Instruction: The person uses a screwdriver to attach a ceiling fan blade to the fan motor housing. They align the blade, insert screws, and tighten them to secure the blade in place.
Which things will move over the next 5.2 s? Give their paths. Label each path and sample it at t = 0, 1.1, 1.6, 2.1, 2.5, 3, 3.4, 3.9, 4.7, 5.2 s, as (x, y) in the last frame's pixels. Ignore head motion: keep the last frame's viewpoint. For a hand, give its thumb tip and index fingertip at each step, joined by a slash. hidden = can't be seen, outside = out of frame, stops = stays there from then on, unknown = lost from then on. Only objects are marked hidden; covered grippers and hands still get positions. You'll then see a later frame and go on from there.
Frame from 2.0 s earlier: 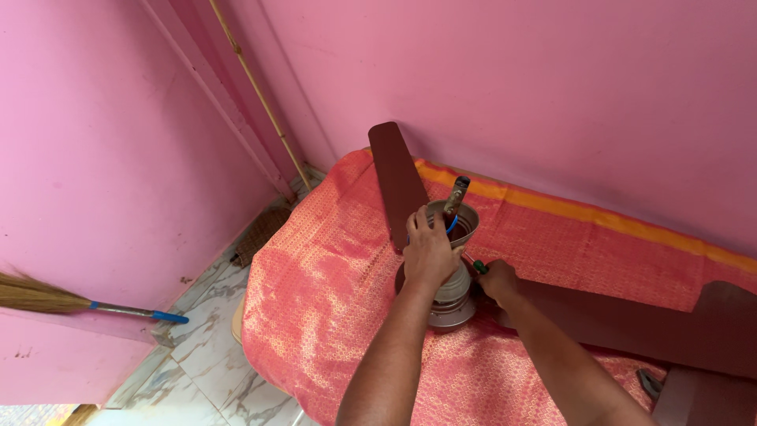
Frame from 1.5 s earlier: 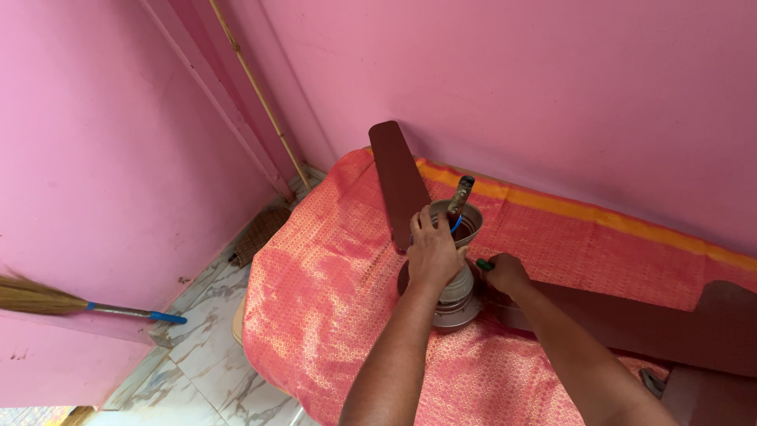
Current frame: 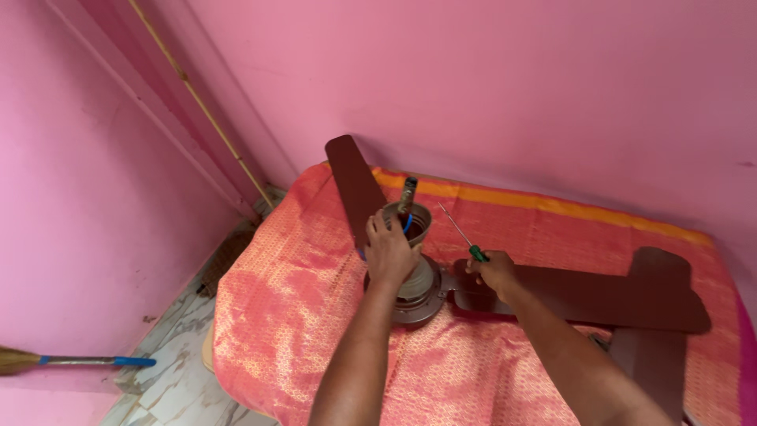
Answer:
green-handled screwdriver: (465, 239) (616, 265) (606, 252) (611, 254) (639, 276) (744, 300) outside outside outside (725, 411)
brown fan blade: (580, 297) (566, 306) (561, 304) (556, 305) (550, 300) (591, 247) (633, 205) (634, 196) (726, 272) (646, 346)
left hand: (421, 248)/(391, 213) (518, 290)/(511, 244) (509, 328)/(519, 290) (502, 320)/(519, 296) (502, 312)/(513, 291) (514, 276)/(532, 261) (563, 248)/(574, 238) (603, 244)/(616, 235) (686, 308)/(699, 304) (625, 372)/(623, 348)
right hand: (471, 262)/(471, 266) (630, 283)/(641, 281) (616, 275)/(624, 277) (621, 274)/(632, 275) (639, 295)/(644, 298) (727, 324)/(737, 326) outside outside/(755, 339) outside (698, 425)/outside

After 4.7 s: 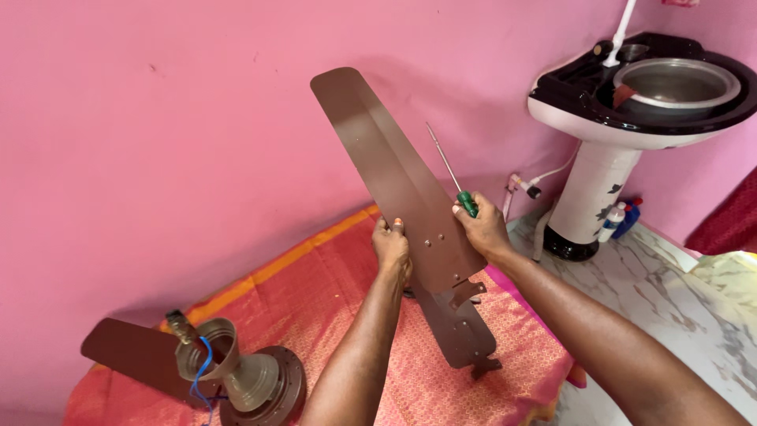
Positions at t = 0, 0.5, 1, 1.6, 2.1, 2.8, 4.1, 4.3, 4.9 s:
green-handled screwdriver: (457, 185) (463, 245) (459, 282) (454, 284) (418, 264) (362, 265) (374, 278) stops
brown fan blade: (400, 185) (423, 248) (425, 281) (427, 288) stops
left hand: (399, 216)/(401, 209) (422, 273)/(411, 262) (421, 309)/(412, 292) (423, 318)/(414, 308) (419, 270)/(412, 280) (372, 267)/(372, 271) (385, 274)/(384, 278) (384, 272)/(384, 274) (383, 271)/(383, 271)
right hand: (455, 207)/(462, 208) (464, 262)/(471, 261) (466, 298)/(471, 293) (467, 302)/(470, 299) (429, 281)/(434, 277) (426, 241)/(426, 243) (423, 230)/(422, 230) (426, 211)/(424, 210) (385, 255)/(387, 257)

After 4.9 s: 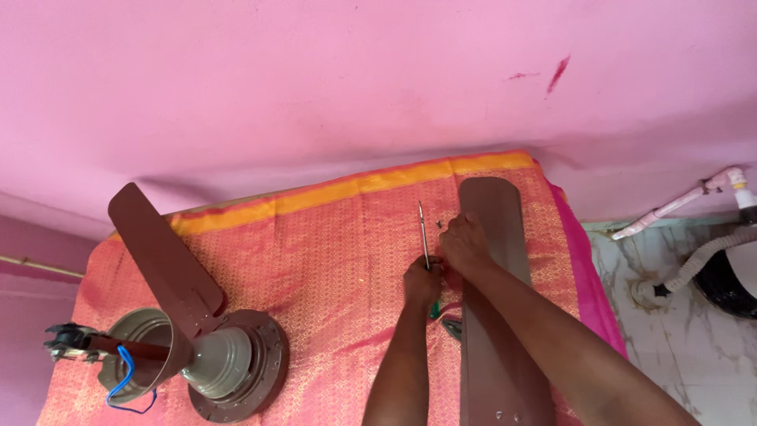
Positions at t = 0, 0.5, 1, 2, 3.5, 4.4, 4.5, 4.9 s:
green-handled screwdriver: (427, 260) (428, 259) (430, 257) (429, 257) (430, 260) (301, 252) (240, 275) (113, 282)
small dark screws: (439, 224) (439, 224) (440, 221) (450, 194) (442, 203) stops
left hand: (438, 264)/(439, 261) (438, 263)/(441, 261) (439, 260)/(443, 260) (438, 261)/(442, 260) (440, 265)/(442, 263) (311, 259)/(321, 261) (246, 277)/(253, 273) (70, 338)/(75, 310)
right hand: (450, 242)/(453, 245) (454, 208)/(448, 208) (442, 220)/(447, 218) (459, 188)/(453, 190) (477, 195)/(474, 191) (347, 277)/(337, 258) (297, 302)/(283, 276) (152, 324)/(166, 308)

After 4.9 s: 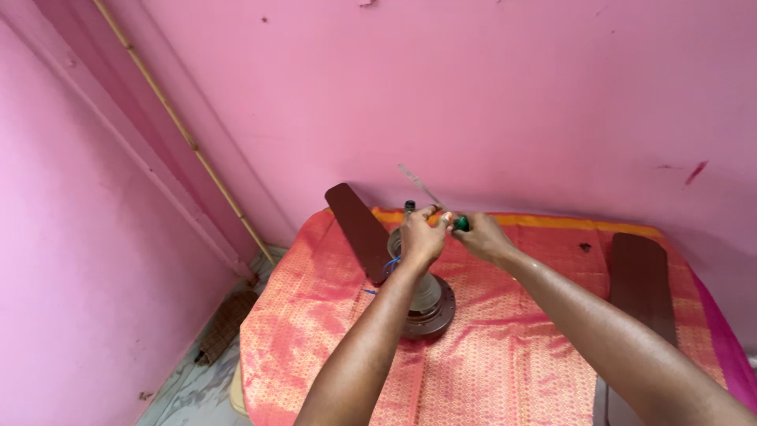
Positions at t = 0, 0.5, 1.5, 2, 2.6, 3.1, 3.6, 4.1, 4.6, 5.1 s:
green-handled screwdriver: (438, 204) (424, 201) (412, 197) (418, 190) (410, 186) (421, 175) (444, 189) (463, 189) (457, 158) (410, 179)
ceiling fan motor with downrod and one blade: (423, 293) (411, 291) (408, 287) (403, 284) (405, 283) (430, 269) (452, 271) (449, 271) (436, 281) (436, 281)
left hand: (450, 211)/(439, 204) (387, 234)/(387, 219) (400, 249)/(393, 236) (394, 240)/(398, 239) (386, 243)/(394, 236) (417, 228)/(414, 227) (442, 236)/(438, 236) (436, 247)/(434, 244) (398, 214)/(400, 207) (357, 187)/(355, 175)
right hand: (450, 231)/(452, 228) (431, 225)/(430, 219) (394, 226)/(408, 212) (395, 214)/(410, 211) (399, 221)/(412, 201) (419, 211)/(419, 188) (447, 226)/(443, 199) (442, 222)/(465, 215) (465, 186)/(471, 172) (424, 189)/(441, 186)

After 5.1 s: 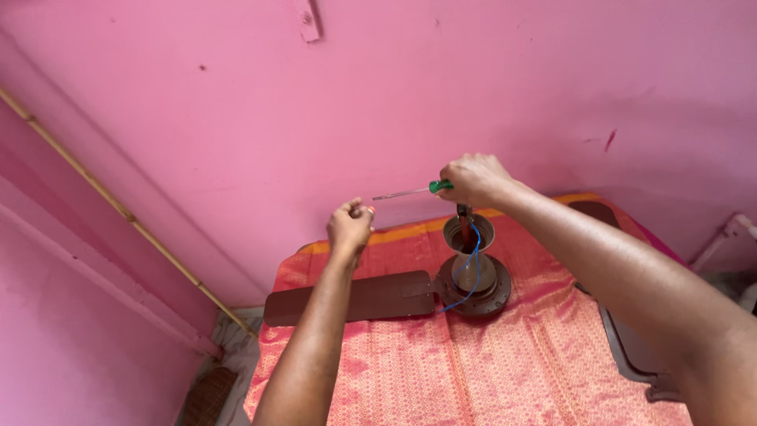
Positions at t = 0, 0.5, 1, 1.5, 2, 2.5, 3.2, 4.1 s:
green-handled screwdriver: (426, 189) (449, 225) (420, 233) (417, 252) (422, 259) stops
left hand: (370, 211)/(361, 201) (438, 229)/(428, 207) (419, 216)/(423, 214) (413, 244)/(411, 236) (413, 243)/(413, 237) (415, 245)/(416, 240) stops
right hand: (443, 195)/(456, 189) (443, 217)/(439, 201) (417, 213)/(424, 190) (418, 244)/(421, 233) (423, 250)/(428, 249) stops

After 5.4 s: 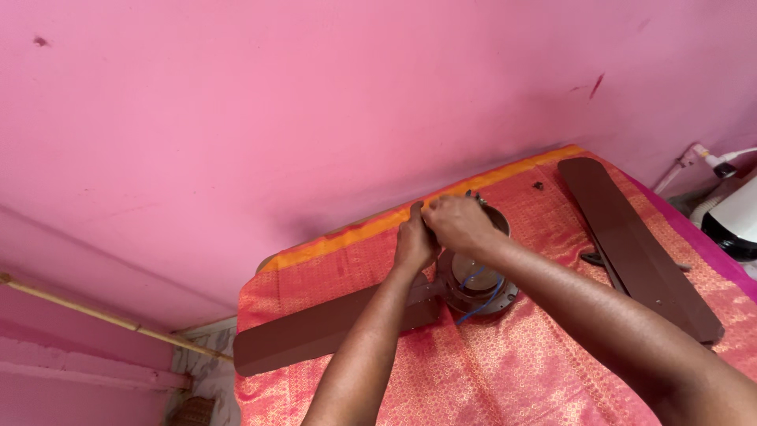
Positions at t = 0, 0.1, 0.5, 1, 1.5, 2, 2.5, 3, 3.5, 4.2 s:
left hand: (436, 233)/(418, 200) (433, 232)/(422, 205) (432, 236)/(440, 222) (429, 240)/(429, 226) (435, 235)/(420, 236) (436, 232)/(422, 229) (441, 245)/(442, 225) (435, 234)/(432, 226) (436, 231)/(424, 233) (437, 239)/(439, 233)
right hand: (435, 220)/(433, 215) (441, 200)/(435, 193) (440, 198)/(442, 201) (441, 200)/(444, 202) (444, 198)/(446, 201) (446, 198)/(448, 200) (446, 198)/(448, 200) (447, 198)/(449, 202) stops

